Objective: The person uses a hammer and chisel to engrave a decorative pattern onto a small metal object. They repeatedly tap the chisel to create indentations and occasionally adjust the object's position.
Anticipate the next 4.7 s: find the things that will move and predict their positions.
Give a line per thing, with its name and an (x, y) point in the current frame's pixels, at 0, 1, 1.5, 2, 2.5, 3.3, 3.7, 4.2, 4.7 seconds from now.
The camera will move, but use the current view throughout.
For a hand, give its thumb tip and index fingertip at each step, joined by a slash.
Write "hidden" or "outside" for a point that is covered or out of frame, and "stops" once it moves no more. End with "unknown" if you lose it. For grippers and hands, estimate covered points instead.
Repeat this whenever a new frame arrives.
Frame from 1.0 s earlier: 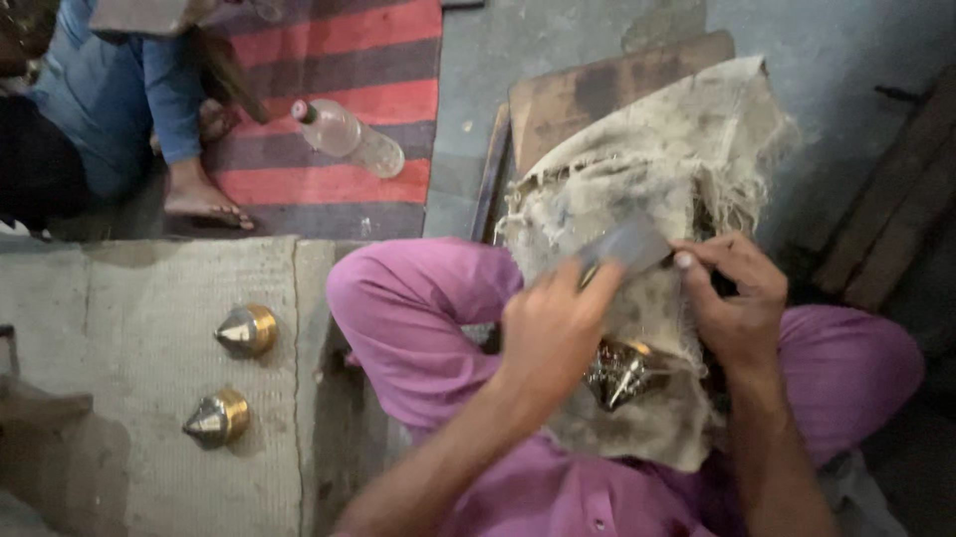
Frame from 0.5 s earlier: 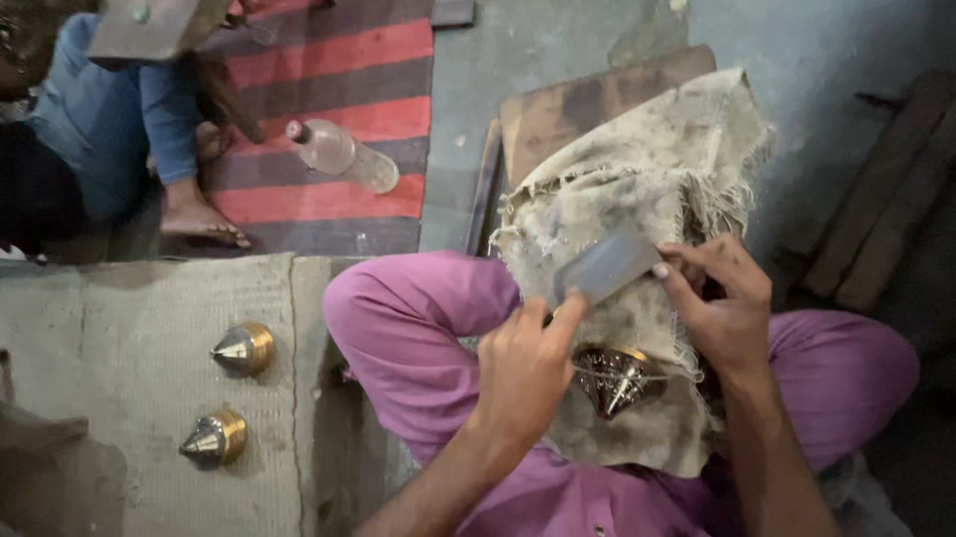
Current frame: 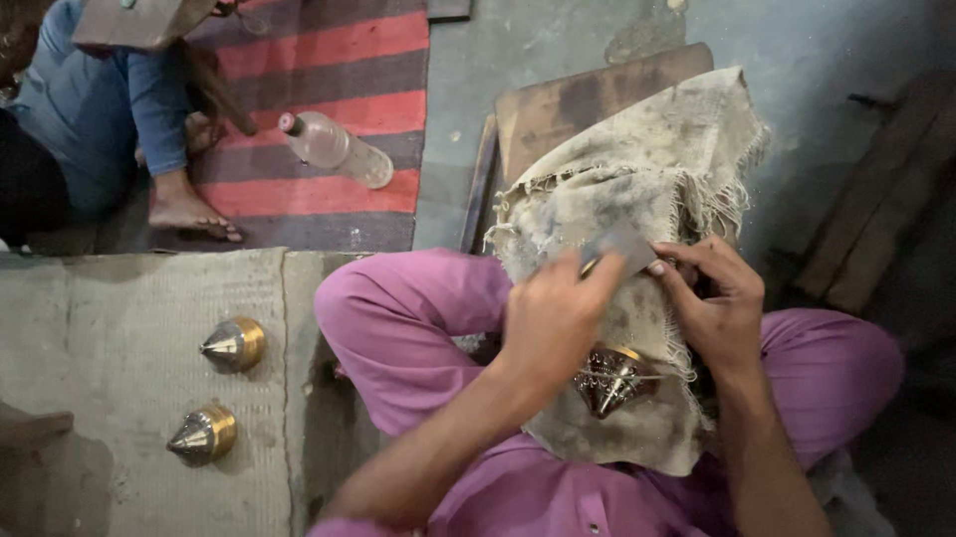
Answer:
small metal engraving chisel: (587, 267) (548, 312) (567, 289) hidden hidden (578, 265) (571, 275) (588, 254) (567, 278)
left hand: (582, 297)/(602, 265) (559, 319)/(581, 274) (566, 310)/(586, 281) (598, 268)/(608, 250) (553, 303)/(556, 282) (578, 287)/(591, 254) (571, 296)/(588, 264) (577, 287)/(590, 253) (567, 300)/(584, 269)

